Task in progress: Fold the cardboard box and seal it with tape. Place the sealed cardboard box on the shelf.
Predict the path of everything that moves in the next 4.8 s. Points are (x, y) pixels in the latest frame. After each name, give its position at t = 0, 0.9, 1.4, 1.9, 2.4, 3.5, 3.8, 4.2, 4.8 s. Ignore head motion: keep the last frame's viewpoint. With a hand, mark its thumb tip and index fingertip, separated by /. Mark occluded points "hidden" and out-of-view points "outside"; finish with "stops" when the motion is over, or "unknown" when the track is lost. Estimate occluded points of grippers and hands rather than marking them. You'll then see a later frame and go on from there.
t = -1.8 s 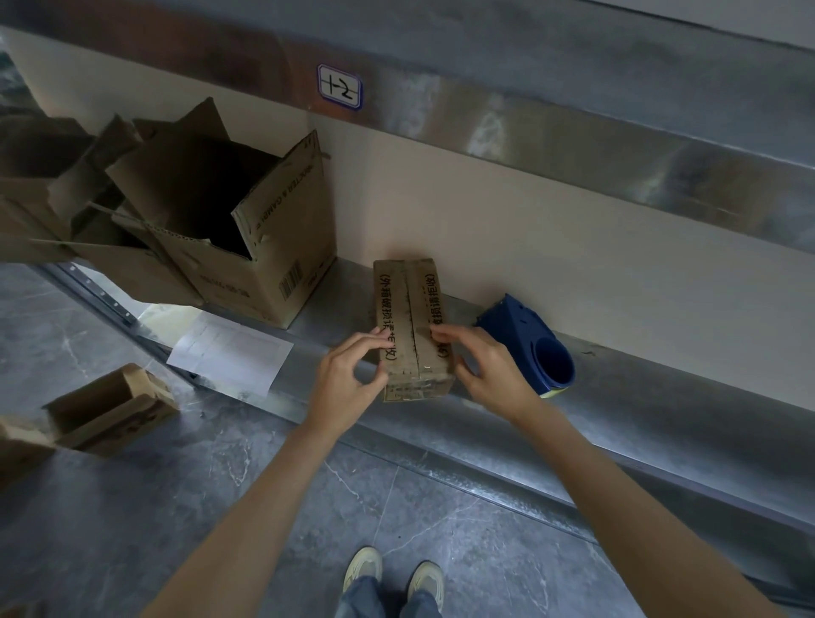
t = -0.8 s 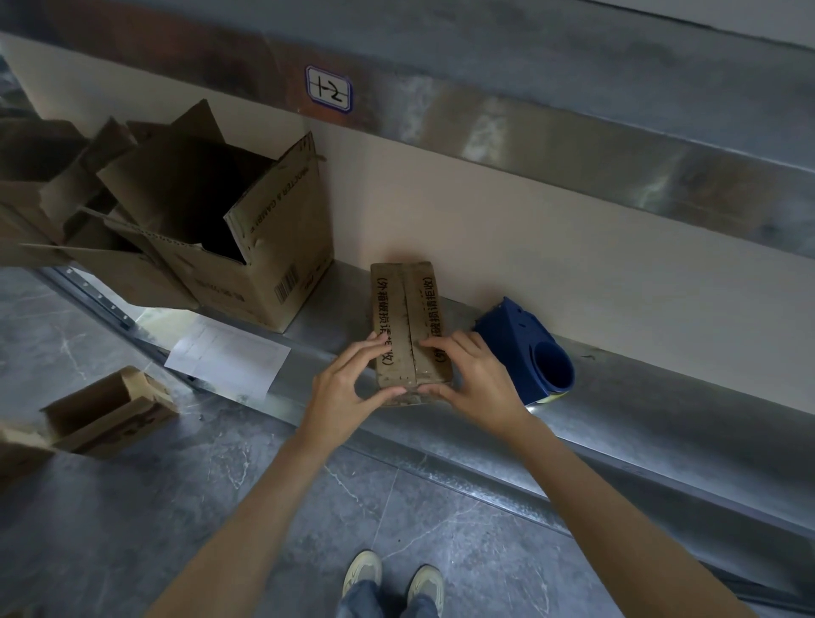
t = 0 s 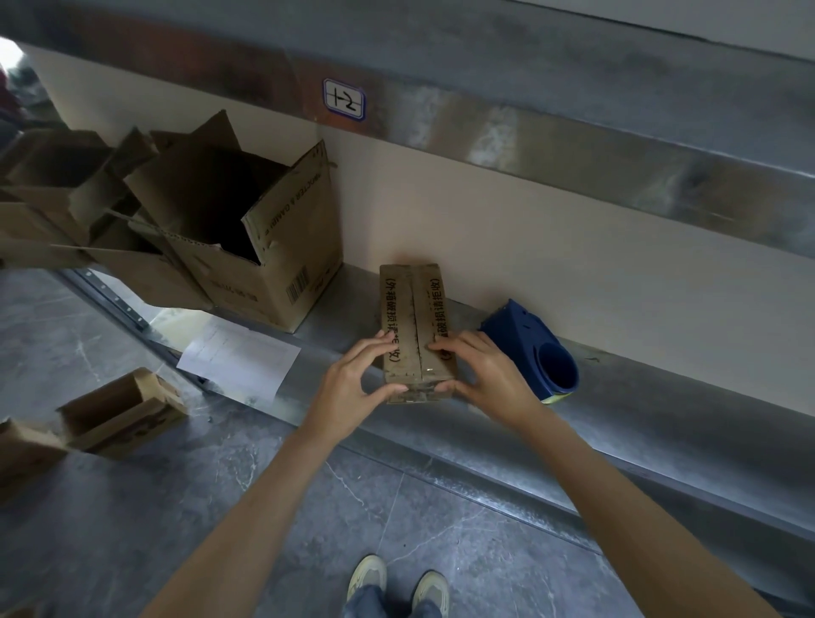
small flat cardboard box: (415, 331) (396, 326) (409, 336) (429, 338) (422, 339) (420, 337) (428, 337) (458, 319) (688, 359)
left hand: (404, 389)/(396, 343) (378, 359)/(338, 326) (365, 354)/(344, 306) (388, 320)/(368, 288) (402, 325)/(390, 288) (395, 353)/(368, 286) (377, 354)/(357, 292) (388, 335)/(377, 263) (620, 363)/(643, 284)
right hand: (435, 388)/(432, 344) (396, 369)/(390, 333) (449, 347)/(450, 305) (437, 361)/(467, 324) (436, 345)/(446, 306) (427, 353)/(457, 306) (430, 365)/(473, 311) (454, 358)/(497, 313) (774, 453)/outside

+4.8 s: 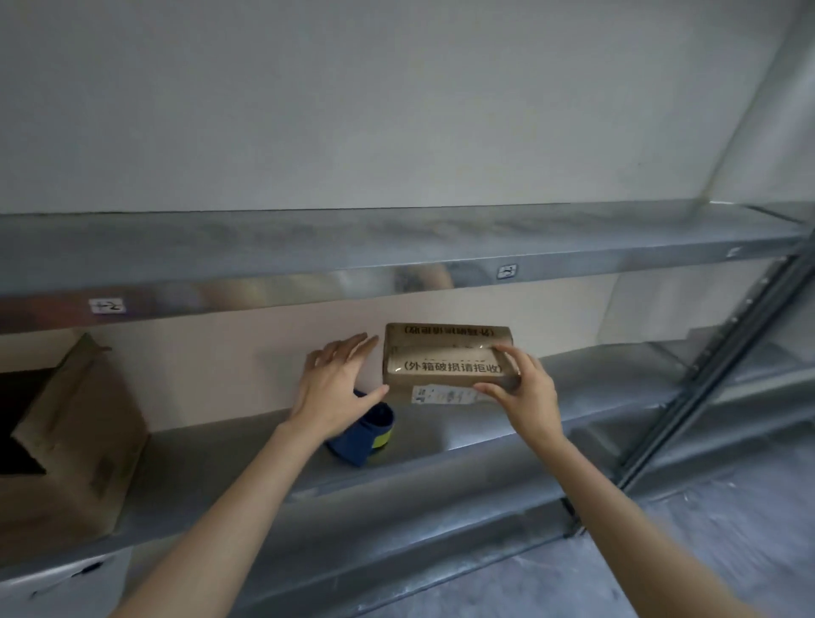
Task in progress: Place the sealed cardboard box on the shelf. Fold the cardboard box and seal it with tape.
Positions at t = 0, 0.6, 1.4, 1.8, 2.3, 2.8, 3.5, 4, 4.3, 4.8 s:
small flat cardboard box: (448, 363) (583, 364) (609, 368) (596, 369) (590, 365) (597, 355) stops
left hand: (385, 384)/(373, 333) (556, 366)/(534, 328) (574, 348)/(556, 320) (578, 346)/(558, 320) (588, 347)/(563, 321) (549, 355)/(520, 327) (356, 420)/(311, 393) (206, 427)/(155, 404) (102, 433)/(34, 405) outside
right hand: (473, 387)/(493, 350) (651, 376)/(665, 345) (666, 361)/(670, 337) (660, 360)/(659, 337) (653, 354)/(654, 332) (595, 319)/(586, 298) (423, 362)/(417, 328) (285, 373)/(280, 334) (194, 391)/(188, 346) (106, 405)/(117, 359)

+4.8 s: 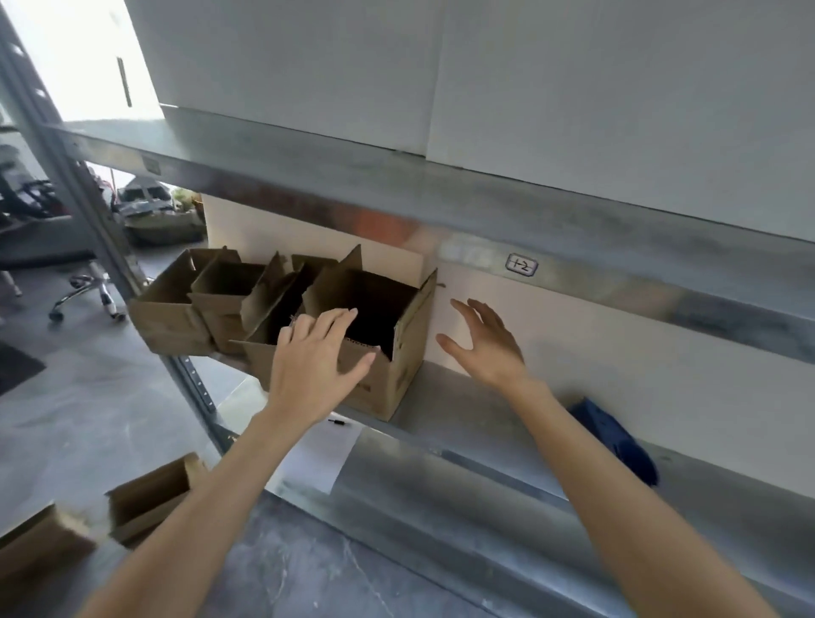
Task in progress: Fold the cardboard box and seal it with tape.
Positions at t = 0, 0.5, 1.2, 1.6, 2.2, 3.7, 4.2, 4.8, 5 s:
Procter & Gamble cardboard box: (373, 334) (373, 334) (391, 351) (439, 367) (481, 391) (482, 404) (483, 404) (488, 404) (490, 404)
left hand: (369, 351)/(350, 316) (375, 359)/(356, 324) (368, 377)/(350, 334) (401, 377)/(396, 340) (451, 394)/(460, 341) (451, 369)/(451, 326) (463, 371)/(463, 346) (477, 376)/(474, 351) (477, 375)/(475, 351)
right hand: (441, 333)/(455, 299) (440, 331)/(456, 295) (447, 347)/(449, 326) (484, 380)/(486, 367) (511, 401)/(518, 376) (510, 389)/(532, 342) (510, 384)/(524, 365) (506, 381)/(507, 352) (563, 361)/(558, 347)

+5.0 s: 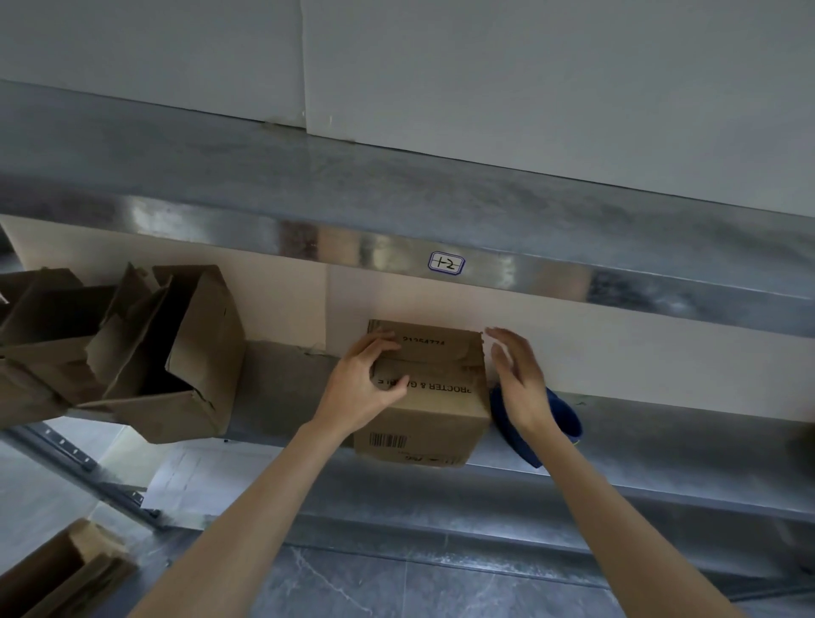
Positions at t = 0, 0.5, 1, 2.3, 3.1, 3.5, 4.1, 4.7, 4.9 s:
Procter & Gamble cardboard box: (424, 392) (425, 391) (428, 389) (427, 408) (428, 408) (429, 408) (426, 420) stops
blue tape dispenser: (541, 424) (530, 414) (529, 413) (459, 355) (452, 363) (460, 366) (459, 377) (458, 397) (455, 393)
left hand: (410, 377)/(402, 349) (408, 376)/(400, 351) (407, 376)/(400, 350) (408, 379)/(389, 343) (399, 385)/(391, 349) (401, 381)/(394, 347) (384, 327)/(399, 302) (390, 340)/(400, 337) (382, 332)/(395, 333)
right hand: (492, 344)/(485, 329) (515, 416)/(530, 384) (518, 418)/(527, 375) (449, 346)/(440, 310) (427, 358)/(426, 317) (438, 357)/(433, 315) (438, 376)/(430, 325) (436, 393)/(421, 339) (433, 388)/(417, 334)

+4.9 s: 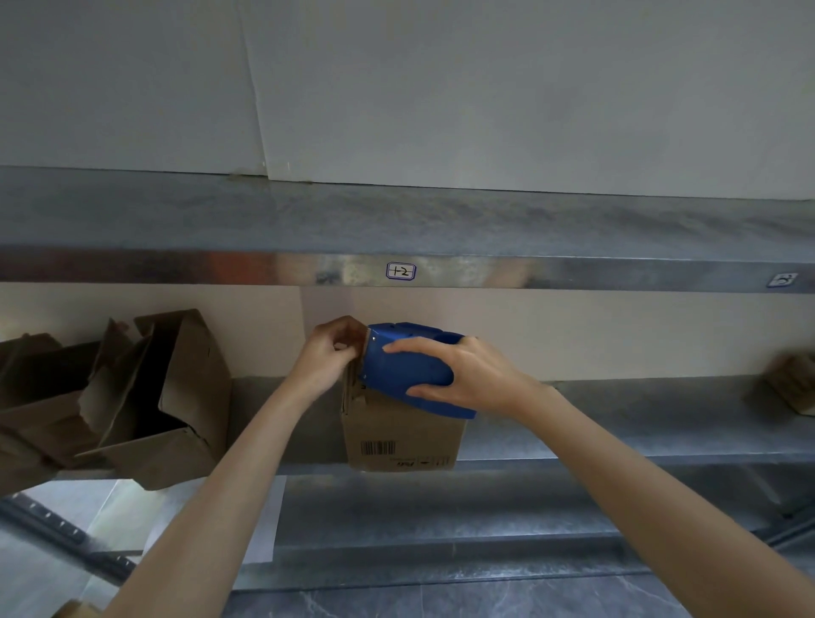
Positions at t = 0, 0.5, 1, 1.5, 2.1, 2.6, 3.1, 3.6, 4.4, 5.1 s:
Procter & Gamble cardboard box: (402, 413) (402, 413) (402, 413) (409, 397) (406, 393) stops
blue tape dispenser: (415, 368) (443, 358) (487, 353) (495, 366) (483, 365) (486, 366) (495, 364) stops
left hand: (358, 344)/(369, 343) (325, 350)/(329, 345) (344, 356)/(326, 331) (356, 374)/(338, 354) (350, 376)/(324, 364) (352, 376)/(327, 366) (350, 378)/(330, 368) (337, 358)/(332, 367) (339, 366)/(329, 362) (399, 363)/(387, 347)
right hand: (408, 384)/(387, 338) (437, 372)/(416, 332) (480, 362)/(463, 322) (484, 376)/(469, 339) (472, 370)/(455, 338) (474, 367)/(457, 340) stops

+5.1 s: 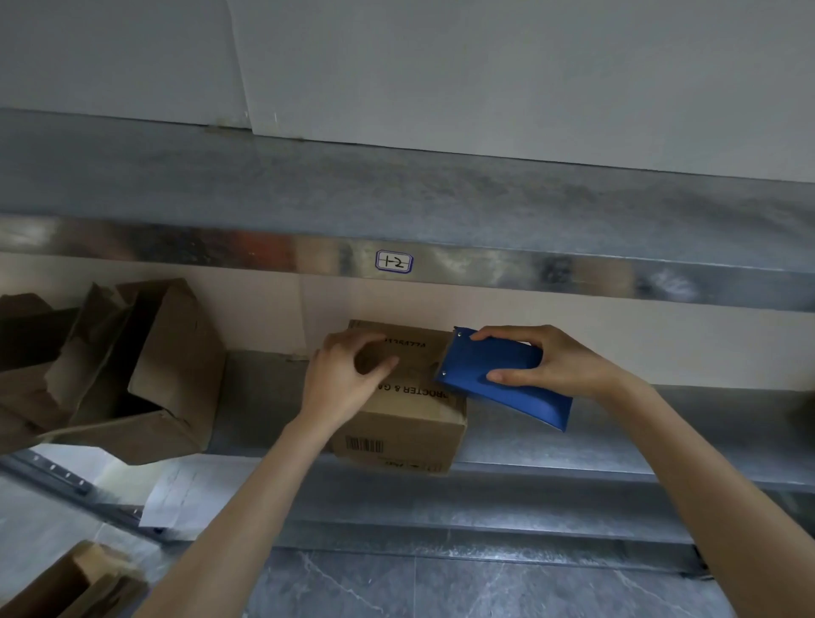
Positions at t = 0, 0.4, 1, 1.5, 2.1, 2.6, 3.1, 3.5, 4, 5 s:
blue tape dispenser: (504, 376) (514, 376) (560, 374) (555, 380) (557, 377) (596, 372) (553, 391) (520, 403) (505, 401) (516, 412)
left hand: (397, 358)/(385, 337) (402, 372)/(390, 340) (406, 370)/(391, 340) (408, 368)/(392, 340) (410, 370)/(392, 339) (411, 371)/(392, 339) (413, 376)/(392, 337) (414, 376)/(392, 338) (414, 374)/(391, 339) (404, 378)/(383, 336)
right hand: (487, 372)/(472, 336) (497, 371)/(477, 340) (538, 370)/(510, 340) (539, 384)/(506, 347) (539, 381)/(508, 345) (574, 377)/(540, 344) (522, 395)/(498, 362) (491, 409)/(472, 370) (497, 412)/(497, 365) (442, 348)/(452, 319)

